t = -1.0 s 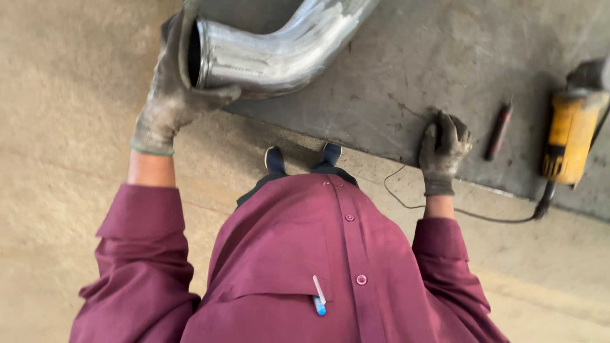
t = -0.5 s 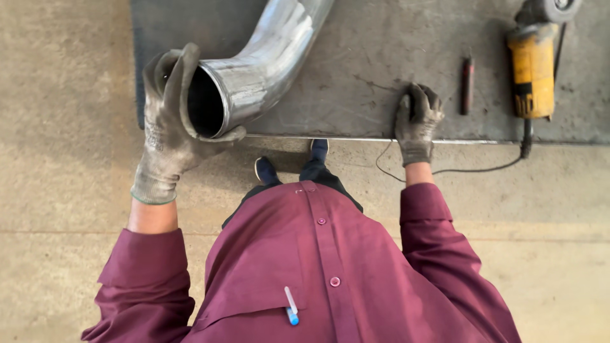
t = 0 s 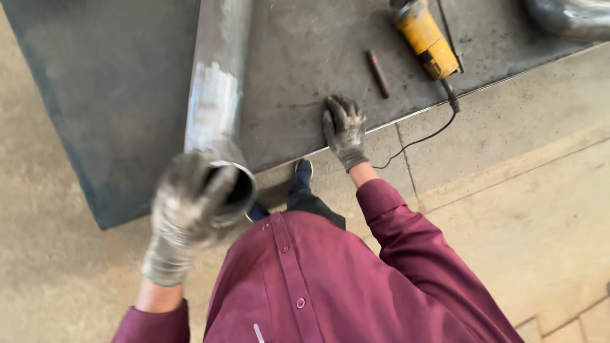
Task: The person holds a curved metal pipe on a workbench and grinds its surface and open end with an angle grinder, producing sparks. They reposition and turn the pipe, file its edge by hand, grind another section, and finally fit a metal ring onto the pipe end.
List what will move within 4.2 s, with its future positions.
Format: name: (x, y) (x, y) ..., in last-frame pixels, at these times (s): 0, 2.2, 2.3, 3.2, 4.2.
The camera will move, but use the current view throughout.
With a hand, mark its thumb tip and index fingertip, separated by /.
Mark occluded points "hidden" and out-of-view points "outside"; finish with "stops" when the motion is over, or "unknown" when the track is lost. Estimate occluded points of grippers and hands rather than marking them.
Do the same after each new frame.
long curved metal pipe: (214, 95) (255, 19) (255, 14) (268, 91) (268, 90)
metal ring: hidden hidden hidden (315, 83) (294, 158)
left hand: (243, 208)/(229, 167) (275, 182)/(229, 144) (275, 179)/(228, 139) (306, 169)/(291, 134) (305, 159)/(281, 116)

